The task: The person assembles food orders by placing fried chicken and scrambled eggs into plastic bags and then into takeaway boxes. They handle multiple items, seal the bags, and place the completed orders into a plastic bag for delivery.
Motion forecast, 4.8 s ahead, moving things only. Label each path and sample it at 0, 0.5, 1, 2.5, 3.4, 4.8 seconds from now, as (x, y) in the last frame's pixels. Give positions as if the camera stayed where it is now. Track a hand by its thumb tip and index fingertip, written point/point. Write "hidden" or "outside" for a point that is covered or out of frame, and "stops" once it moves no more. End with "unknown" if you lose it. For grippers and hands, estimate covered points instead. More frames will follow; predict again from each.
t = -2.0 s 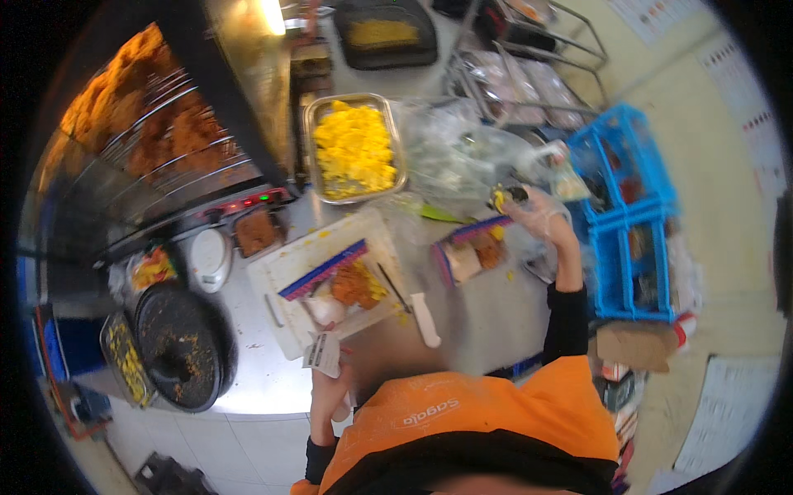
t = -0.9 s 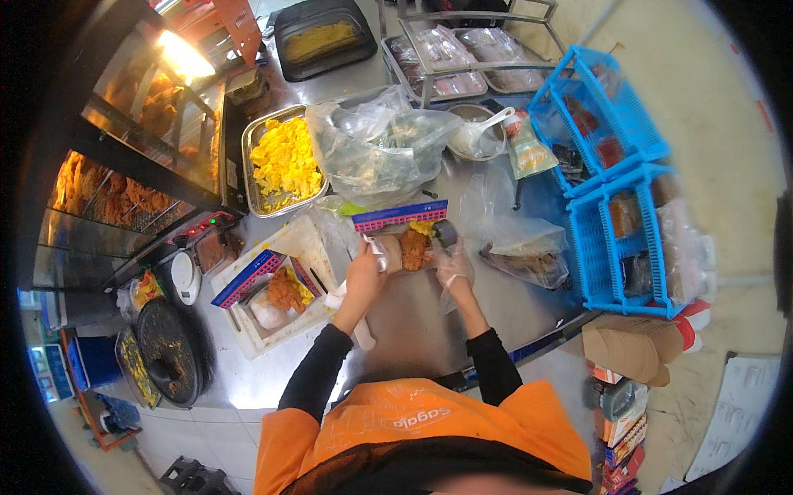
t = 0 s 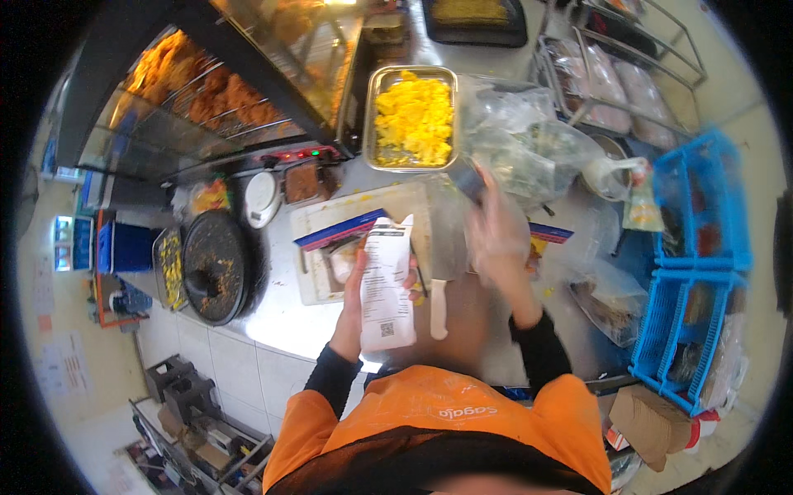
white paper receipt: (388, 285) (377, 290) (431, 295) (394, 323) (433, 231) (281, 290)
grey measuring scoop: (468, 181) (409, 140) stops
clear packet of brown sauce: hidden hidden hidden hidden (740, 137) (339, 256)
clear packet of brown sauce: hidden hidden hidden hidden (742, 138) (556, 248)
left hand: (357, 249)/(402, 243) (341, 250)/(394, 243) (387, 251)/(454, 247) (350, 283)/(407, 257) (435, 204)/(460, 184) (315, 276)/(310, 265)
right hand: (476, 210)/(487, 179) (453, 170)/(449, 148) (581, 315)/(586, 301) (695, 302)/(701, 295) (748, 128)/(746, 126) (579, 245)/(555, 238)

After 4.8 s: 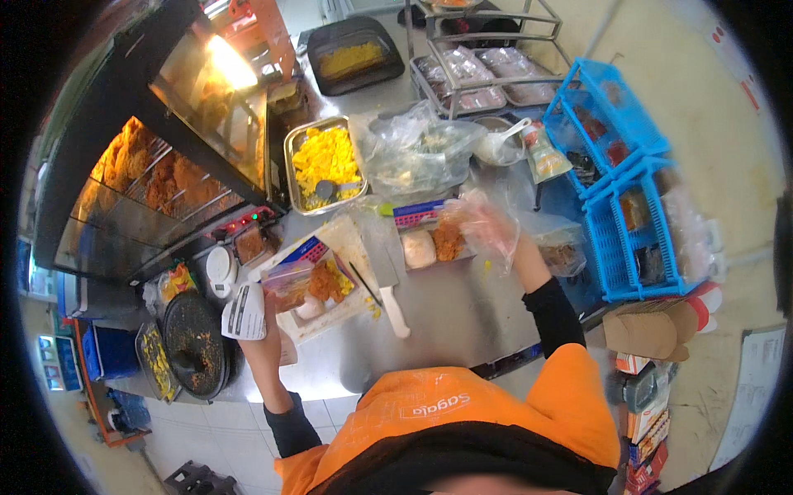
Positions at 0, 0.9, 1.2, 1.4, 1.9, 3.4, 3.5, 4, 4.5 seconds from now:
white paper receipt: (248, 316) (291, 317) (272, 342) (272, 352) (250, 347) (94, 205) (104, 190) (196, 289) (413, 349)
small clear sachet of green garnish: hidden hidden hidden hidden (407, 110) (332, 238) (335, 238) (451, 283) (572, 390)
clear packet of brown sauce: (289, 285) (308, 290) (307, 290) (307, 290) (307, 290) (307, 290) (307, 290) (307, 290) hidden
clear packet of brown sauce: (456, 218) (449, 237) stops
sliding glass door of food warmer: (111, 235) (111, 235) (111, 235) (111, 235) (111, 235) (104, 227) (118, 211) hidden hidden
left hand: (271, 298)/(266, 292) (303, 311)/(297, 307) (274, 340)/(284, 336) (262, 348)/(273, 338) (244, 343)/(234, 317) (115, 180)/(116, 171) (119, 174)/(121, 156) (207, 305)/(213, 290) (411, 361)/(449, 329)
right hand: (473, 207)/(455, 212) (332, 316)/(322, 307) (374, 201)/(369, 193) (416, 139)/(427, 137) (427, 105)/(431, 109) (347, 264)/(355, 253) (352, 260)/(359, 248) (449, 304)/(443, 288) (588, 413)/(590, 411)

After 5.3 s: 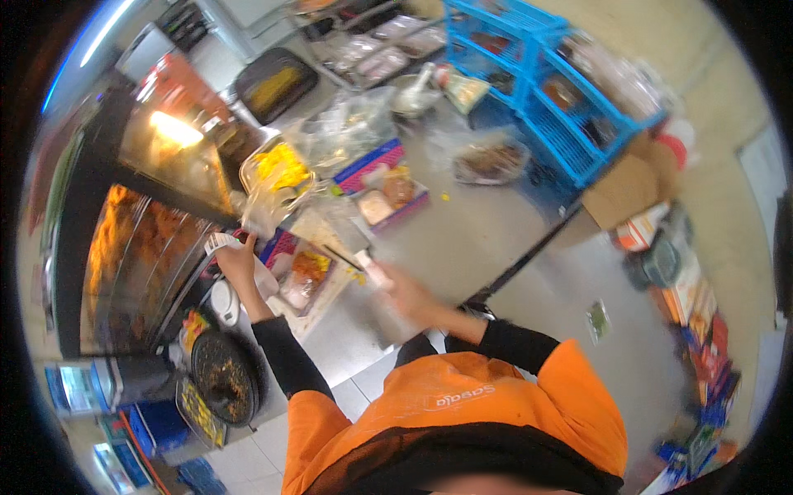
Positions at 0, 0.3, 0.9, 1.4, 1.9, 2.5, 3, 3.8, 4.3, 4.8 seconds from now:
white paper receipt: (226, 247) (281, 335) (296, 333) (315, 341) (544, 363) (580, 378) (412, 378) (271, 232) (303, 283) (313, 297)
blue and pink takeaway box: (382, 191) (385, 196) (400, 214) (476, 279) (653, 382) (668, 388) (668, 388) (668, 388) hidden hidden
blue and pink takeaway box: (296, 271) (293, 282) (304, 286) (337, 291) (583, 338) (634, 361) (634, 361) (634, 361) hidden hidden
black pen: (343, 257) (343, 257) (343, 257) (343, 257) (343, 257) (343, 257) (343, 257) (344, 301) (353, 303) (353, 303)
clear packet of brown sauce: hidden (300, 290) (307, 295) (336, 302) (574, 341) hidden hidden hidden hidden hidden
clear packet of brown sauce: (398, 191) (400, 197) (411, 220) (492, 292) (653, 396) hidden hidden hidden hidden hidden
left hand: (244, 245)/(236, 258) (282, 321)/(274, 322) (292, 318)/(293, 316) (305, 319)/(309, 311) (558, 335)/(558, 330) (585, 376)/(578, 378) (410, 385)/(395, 365) (260, 222)/(265, 221) (332, 277)/(332, 270) (323, 253)/(321, 250)
right hand: (385, 291)/(378, 265) (422, 193)/(429, 183) (435, 231)/(436, 218) (507, 316)/(514, 294) (648, 408)/(652, 396) (675, 421)/(679, 422) (394, 323)/(388, 313) (351, 305)/(344, 295) (337, 245)/(331, 242) (334, 244)/(331, 243)

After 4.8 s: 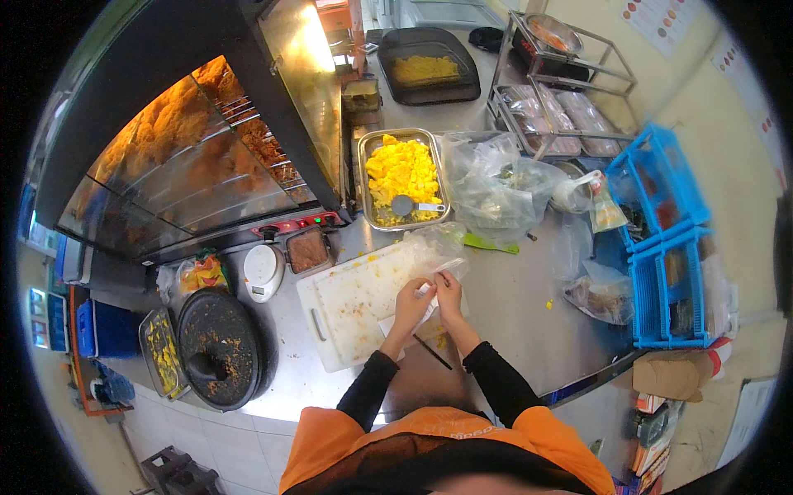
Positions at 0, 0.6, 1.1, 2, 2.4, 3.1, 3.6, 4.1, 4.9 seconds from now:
white paper receipt: (396, 327) (404, 311) (417, 310) (420, 357) (393, 374) (391, 374) (403, 382) (522, 341) outside
grey measuring scoop: (404, 205) (404, 205) (404, 205) (398, 208) (415, 196) (415, 206) (447, 172) (620, 428) outside
left hand: (434, 288)/(430, 281) (415, 276)/(399, 274) (460, 288)/(455, 285) (420, 336)/(418, 314) (387, 363)/(385, 339) (387, 365)/(384, 339) (403, 380)/(396, 346) (529, 336)/(527, 319) outside
right hand: (436, 276)/(432, 271) (422, 256)/(412, 242) (492, 248)/(468, 237) (423, 210)/(400, 195) (423, 198)/(422, 189) (418, 212)/(421, 201) (449, 181)/(441, 193) (620, 427)/(613, 422) outside

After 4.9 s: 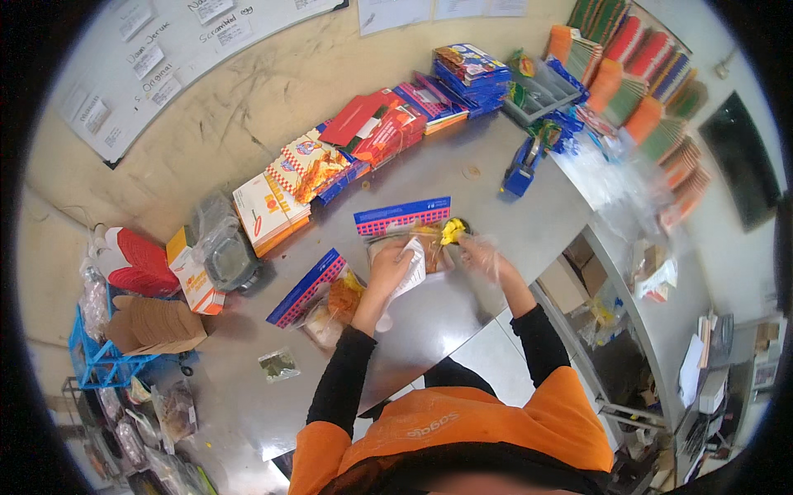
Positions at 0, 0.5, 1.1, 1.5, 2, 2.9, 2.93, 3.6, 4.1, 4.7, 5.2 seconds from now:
white paper receipt: (406, 270) (408, 292) (388, 322) (364, 430) outside outside outside outside (375, 432) (498, 254) (489, 261)
grey measuring scoop: (455, 231) (435, 238) (453, 234) (457, 232) (299, 420) outside outside outside hidden hidden hidden
blue and pink takeaway box: (406, 240) (403, 241) (410, 265) stops
black pen: outside outside outside outside outside outside outside outside (476, 377) (551, 274) (509, 250)
clear packet of brown sauce: (419, 245) (417, 268) stops
left hand: (409, 257)/(407, 249) (407, 288)/(405, 279) (389, 335)/(387, 327) (371, 434)/(375, 419) outside outside outside outside (372, 433)/(368, 405) (489, 266)/(493, 230) (484, 287)/(474, 245)
right hand: (456, 242)/(457, 246) (435, 255)/(443, 228) (452, 248)/(454, 225) (456, 251)/(456, 242) (324, 429)/(323, 411) outside outside outside (478, 379)/(476, 370) (552, 274)/(553, 270) (502, 251)/(503, 241)

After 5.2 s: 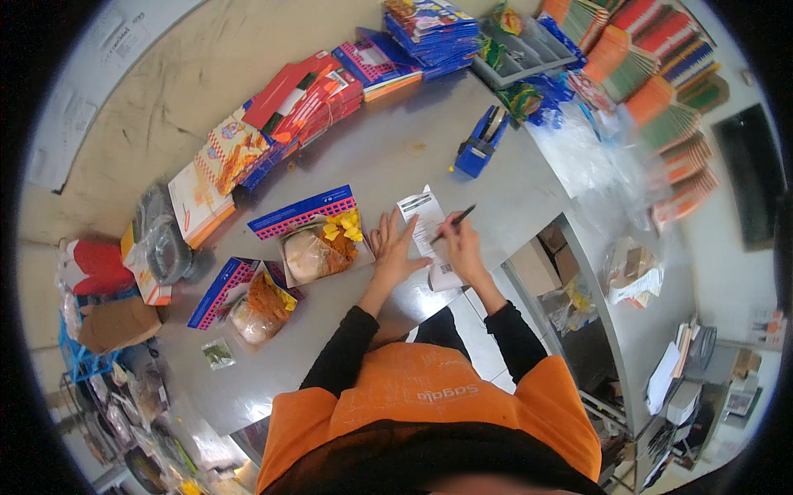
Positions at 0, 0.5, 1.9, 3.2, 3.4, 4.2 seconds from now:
white paper receipt: (429, 235) (431, 239) (413, 204) stops
blue and pink takeaway box: (316, 239) (316, 239) (316, 250) (369, 283) stops
blue and pink takeaway box: (249, 304) (249, 304) (249, 304) (251, 326) (253, 307) (259, 313)
black pen: (452, 224) (457, 214) (409, 193) stops
left hand: (427, 261)/(415, 215) (427, 267)/(412, 214) (291, 257)/(263, 255) (243, 319)/(219, 332) (236, 294)/(220, 306) (274, 346)/(248, 323)
right hand: (445, 225)/(447, 213) (451, 221)/(444, 220) (333, 222)/(344, 192) (268, 292)/(270, 253) (255, 268)/(268, 241) (301, 273)/(293, 258)

